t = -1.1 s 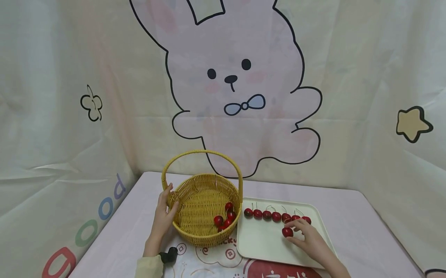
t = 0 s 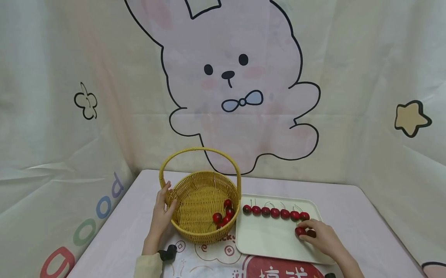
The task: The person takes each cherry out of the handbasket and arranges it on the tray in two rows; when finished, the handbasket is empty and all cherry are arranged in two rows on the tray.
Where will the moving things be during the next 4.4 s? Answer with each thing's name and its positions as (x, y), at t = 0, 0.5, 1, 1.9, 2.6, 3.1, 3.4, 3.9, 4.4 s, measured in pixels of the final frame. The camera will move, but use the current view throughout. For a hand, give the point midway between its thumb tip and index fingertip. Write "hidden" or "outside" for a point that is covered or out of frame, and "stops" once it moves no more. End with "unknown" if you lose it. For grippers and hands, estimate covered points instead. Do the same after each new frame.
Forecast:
right hand: (303, 234) (303, 236) (304, 235) (301, 230) (268, 223) (246, 218) (232, 216) (222, 213) (218, 216)

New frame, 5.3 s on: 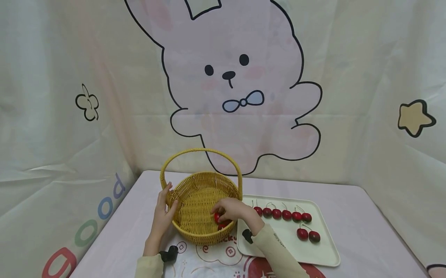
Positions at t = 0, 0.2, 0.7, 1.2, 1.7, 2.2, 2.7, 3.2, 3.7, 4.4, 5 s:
red cherry: (217, 218) (217, 215) (216, 206) (215, 205) (220, 206) (229, 209) (243, 212) (258, 215) (273, 220) (287, 226) (291, 229)
right hand: (217, 219) (216, 219) (215, 209) (215, 208) (219, 208) (230, 212) (244, 215) (259, 218) (274, 223) (288, 229) (292, 233)

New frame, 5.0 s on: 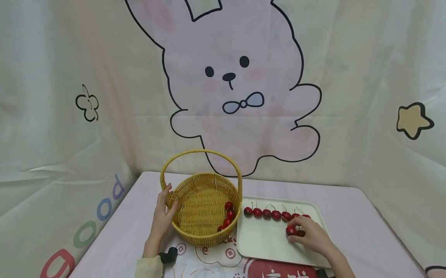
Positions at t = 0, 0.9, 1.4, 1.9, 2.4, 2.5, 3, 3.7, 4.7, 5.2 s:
right hand: (292, 234) (292, 236) (293, 235) (288, 229) (271, 226) (267, 224) (248, 213) (226, 207) (220, 209) (224, 207)

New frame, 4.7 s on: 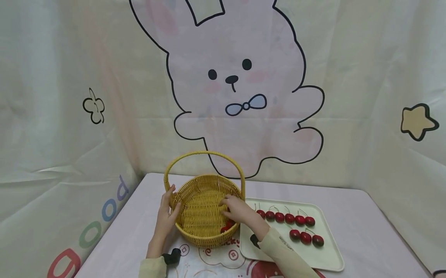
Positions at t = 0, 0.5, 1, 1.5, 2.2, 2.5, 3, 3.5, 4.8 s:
red cherry: (228, 207) (227, 206) (224, 207) (221, 207) (217, 208) (219, 211) (227, 216) (239, 218) (276, 225)
right hand: (223, 211) (227, 208) (223, 211) (220, 210) (217, 210) (219, 213) (226, 219) (237, 220) (277, 227)

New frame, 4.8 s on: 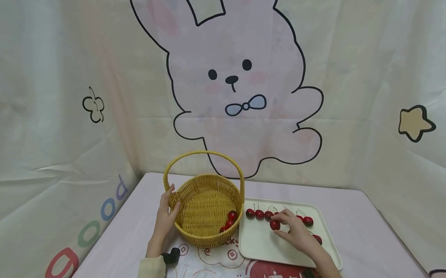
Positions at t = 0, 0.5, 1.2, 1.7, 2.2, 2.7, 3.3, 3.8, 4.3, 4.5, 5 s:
red cherry: (275, 225) (281, 229) (281, 233) stops
right hand: (276, 227) (281, 232) (282, 237) (283, 235) (283, 233) (278, 230) (262, 228) (247, 217) (231, 215) (227, 216) (223, 218)

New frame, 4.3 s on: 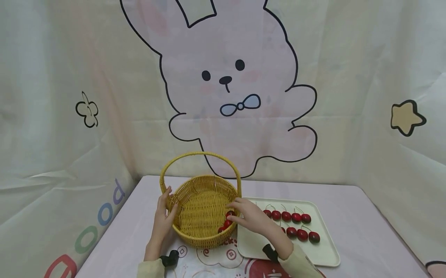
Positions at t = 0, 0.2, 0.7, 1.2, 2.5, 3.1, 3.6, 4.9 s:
red cherry: (230, 215) (230, 215) (230, 215) hidden (220, 217) (218, 215) (216, 206) (225, 211)
right hand: (229, 215) (225, 216) (221, 218) (224, 218) (221, 220) (218, 220) (216, 210) (224, 214)

